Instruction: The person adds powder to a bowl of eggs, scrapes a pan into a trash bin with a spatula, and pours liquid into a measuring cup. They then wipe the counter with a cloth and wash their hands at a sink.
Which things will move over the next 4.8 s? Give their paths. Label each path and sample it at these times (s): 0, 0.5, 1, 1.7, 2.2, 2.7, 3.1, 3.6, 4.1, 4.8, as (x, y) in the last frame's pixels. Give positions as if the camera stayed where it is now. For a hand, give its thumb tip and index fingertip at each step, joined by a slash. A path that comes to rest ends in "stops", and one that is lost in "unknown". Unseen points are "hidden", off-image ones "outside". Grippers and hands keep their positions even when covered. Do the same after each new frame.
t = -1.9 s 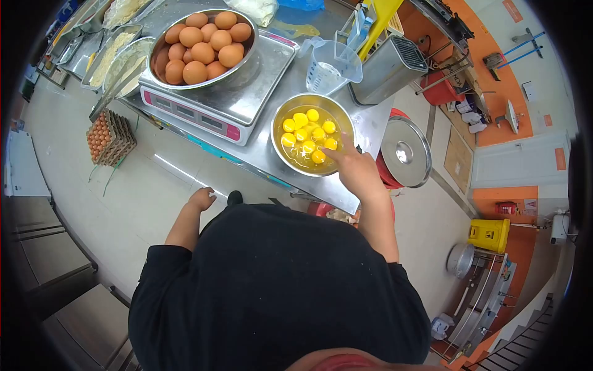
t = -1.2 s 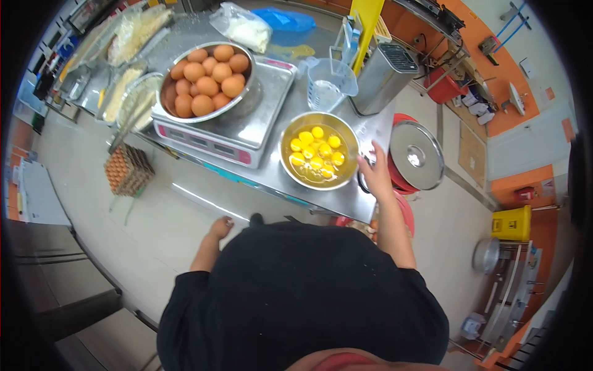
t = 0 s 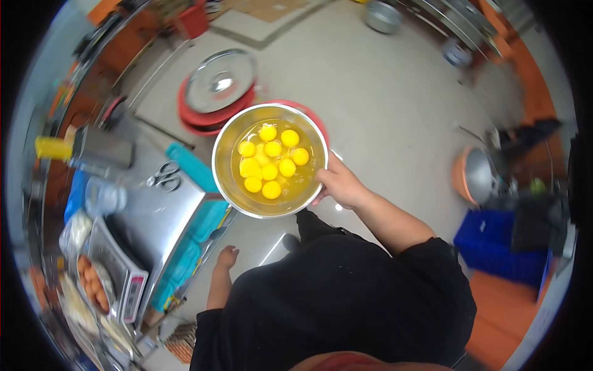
steel bowl of cracked eggs: (270, 160) (417, 123) (414, 50) outside outside outside (121, 17) (101, 40) (97, 44) (97, 44)
metal tongs: hidden hidden hidden hidden hidden hidden (102, 25) (102, 25) (102, 25) (111, 1)
left hand: (241, 247)/(237, 244) (385, 109)/(398, 115) (396, 42)/(398, 53) (269, 64)/(265, 69) (235, 72)/(234, 79) (158, 42)/(154, 47) (187, 77)/(191, 81) (85, 83)/(84, 87) unknown
right hand: (316, 170)/(307, 144) (441, 138)/(436, 128) (435, 60)/(429, 55) outside outside outside (129, 9)/(126, 11) (106, 33)/(107, 34) (96, 26)/(100, 22) (112, 3)/(114, 2)

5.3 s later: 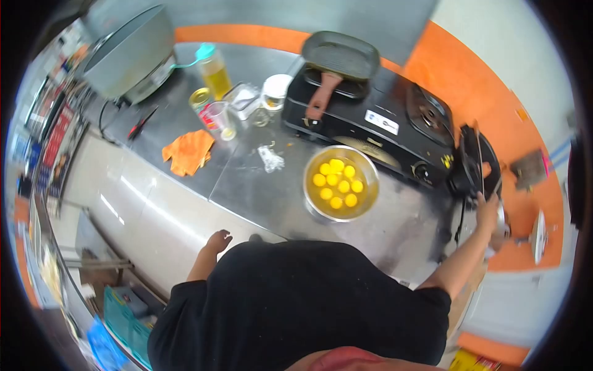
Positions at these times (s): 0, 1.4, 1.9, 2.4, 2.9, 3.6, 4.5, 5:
metal tongs: (485, 172) (472, 152) stops
round metal can lid: (199, 97) (199, 97) (200, 94) (202, 92) (201, 93) (167, 133) (170, 142) (167, 142)
purple measuring spoon: hidden (206, 88) (225, 92) (224, 98) (229, 86) (220, 96) (306, 164) (221, 85)
clear square container lid: (243, 97) (256, 146) (253, 154) stops
left hand: (232, 235)/(228, 232) (187, 102)/(192, 82) (198, 105)/(208, 87) (189, 99)/(194, 96) (193, 101)/(197, 96) (159, 130)/(163, 132) (163, 143)/(167, 146) (161, 145)/(164, 145)
right hand: (481, 191)/(495, 192) (245, 155)/(262, 123) (249, 99)/(251, 99) (246, 103)/(248, 103) (249, 96)/(254, 93) (240, 102)/(243, 101) (341, 199)/(352, 194) (258, 100)/(260, 93)

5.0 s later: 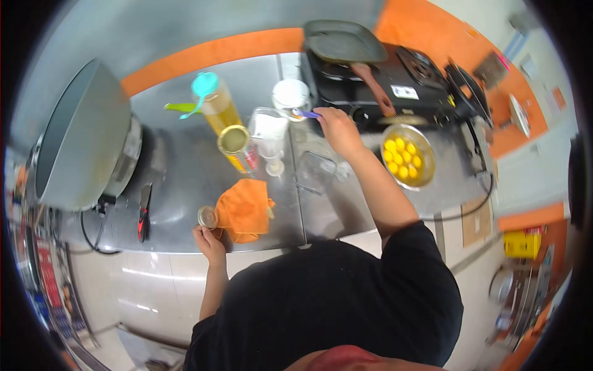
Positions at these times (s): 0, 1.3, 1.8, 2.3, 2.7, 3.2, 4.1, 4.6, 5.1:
round metal can lid: (208, 217) (206, 219) (207, 218) (205, 219) (206, 219) (204, 220) (206, 218) (207, 218) (202, 193)
purple measuring spoon: (307, 114) (392, 140) (362, 134) (256, 137) (248, 141) (265, 131) (261, 126) (412, 144) (400, 154)
left hand: (204, 225)/(206, 222) (202, 228)/(203, 222) (204, 227)/(205, 222) (202, 227)/(204, 224) (203, 228)/(205, 225) (203, 228)/(204, 226) (204, 227)/(206, 224) (201, 226)/(203, 222) (193, 195)/(187, 189)
right hand: (322, 117)/(318, 108) (396, 145)/(391, 140) (371, 142)/(367, 134) (275, 130)/(269, 129) (278, 130)/(268, 128) (287, 121)/(282, 121) (277, 118)/(274, 118) (417, 156)/(414, 148) (415, 166)/(414, 155)

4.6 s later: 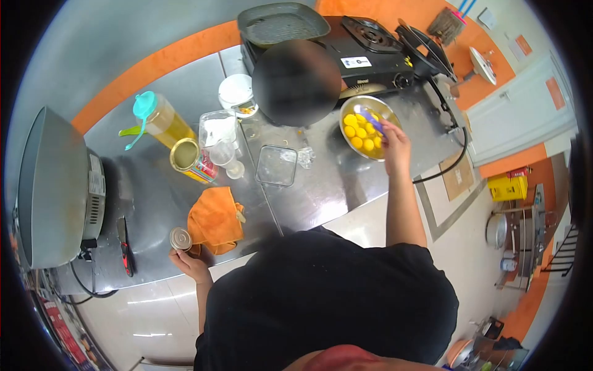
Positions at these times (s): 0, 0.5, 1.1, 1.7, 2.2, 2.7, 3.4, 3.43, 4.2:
yellow and red tin can: (193, 160) (193, 160) (190, 187) (295, 201) (350, 187) (369, 184) (364, 202) (364, 202) (345, 199)
round metal can lid: (181, 238) (171, 214) stops
purple measuring spoon: (370, 118) (358, 131) (275, 173) (338, 181) (396, 189) hidden hidden hidden (376, 187)
left hand: (178, 248)/(179, 242) (163, 218)/(156, 213) (205, 188)/(170, 170) (303, 196)/(292, 183) (350, 184)/(353, 174) (366, 185)/(383, 171) (360, 199)/(377, 189) (361, 200)/(378, 189) (348, 206)/(340, 190)
right hand: (379, 126)/(375, 119) (378, 139)/(375, 128) (302, 172)/(289, 160) (333, 208)/(325, 204) (410, 195)/(410, 188) (404, 196)/(403, 194) (400, 207)/(400, 202) (399, 207)/(399, 203) (392, 167)/(382, 166)

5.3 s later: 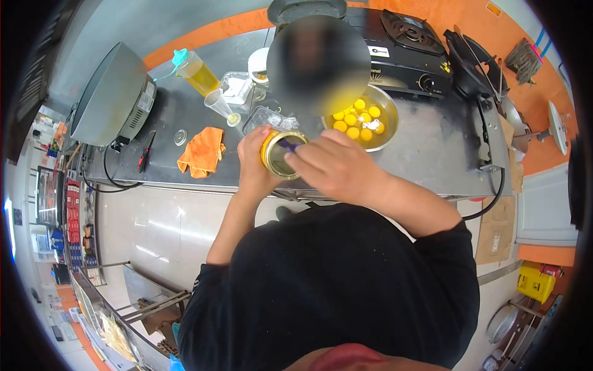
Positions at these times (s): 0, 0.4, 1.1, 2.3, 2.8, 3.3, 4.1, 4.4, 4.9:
yellow and red tin can: (282, 152) (276, 152) (271, 157) (259, 153) (253, 164) (245, 169) (183, 117) (192, 119) (192, 119)
purple measuring spoon: (288, 145) (286, 149) (282, 157) (321, 134) (383, 135) (388, 133) (281, 94) (290, 103) (291, 102)
left hand: (292, 159)/(267, 126) (289, 158)/(271, 133) (280, 156)/(250, 132) (271, 165)/(242, 138) (264, 174)/(238, 151) (258, 178)/(230, 156) (189, 116)/(173, 112) (186, 142)/(175, 124) (177, 144)/(169, 127)
right hand: (310, 165)/(303, 157) (298, 166)/(300, 164) (308, 156)/(307, 149) (353, 132)/(351, 122) (394, 154)/(396, 151) (400, 155)/(401, 153) (284, 98)/(288, 94) (289, 103)/(296, 99) (250, 139)/(252, 104)

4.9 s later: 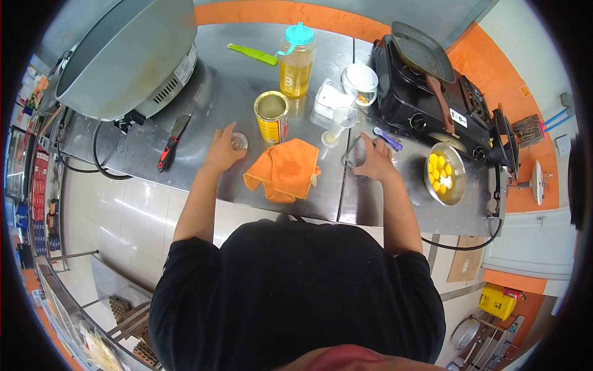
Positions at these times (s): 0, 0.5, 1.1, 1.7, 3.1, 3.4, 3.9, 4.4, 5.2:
round metal can lid: (237, 142) (205, 144) (223, 148) (231, 149) hidden hidden hidden hidden hidden
clear square container lid: (358, 155) (380, 100) (339, 66) (331, 94) (336, 96) stops
left hand: (244, 148)/(233, 120) (185, 135)/(209, 122) (216, 137)/(226, 127) (231, 145)/(238, 135) (291, 101)/(286, 83) (297, 92)/(290, 76) (310, 107)/(305, 86) (307, 107)/(300, 81) (224, 280)/(217, 272)
right hand: (355, 171)/(363, 132) (405, 93)/(383, 77) (340, 82)/(332, 64) (333, 112)/(328, 78) (378, 155)/(380, 143) (377, 165)/(379, 154) (374, 178)/(376, 167) (367, 179)/(370, 167) (234, 240)/(224, 238)

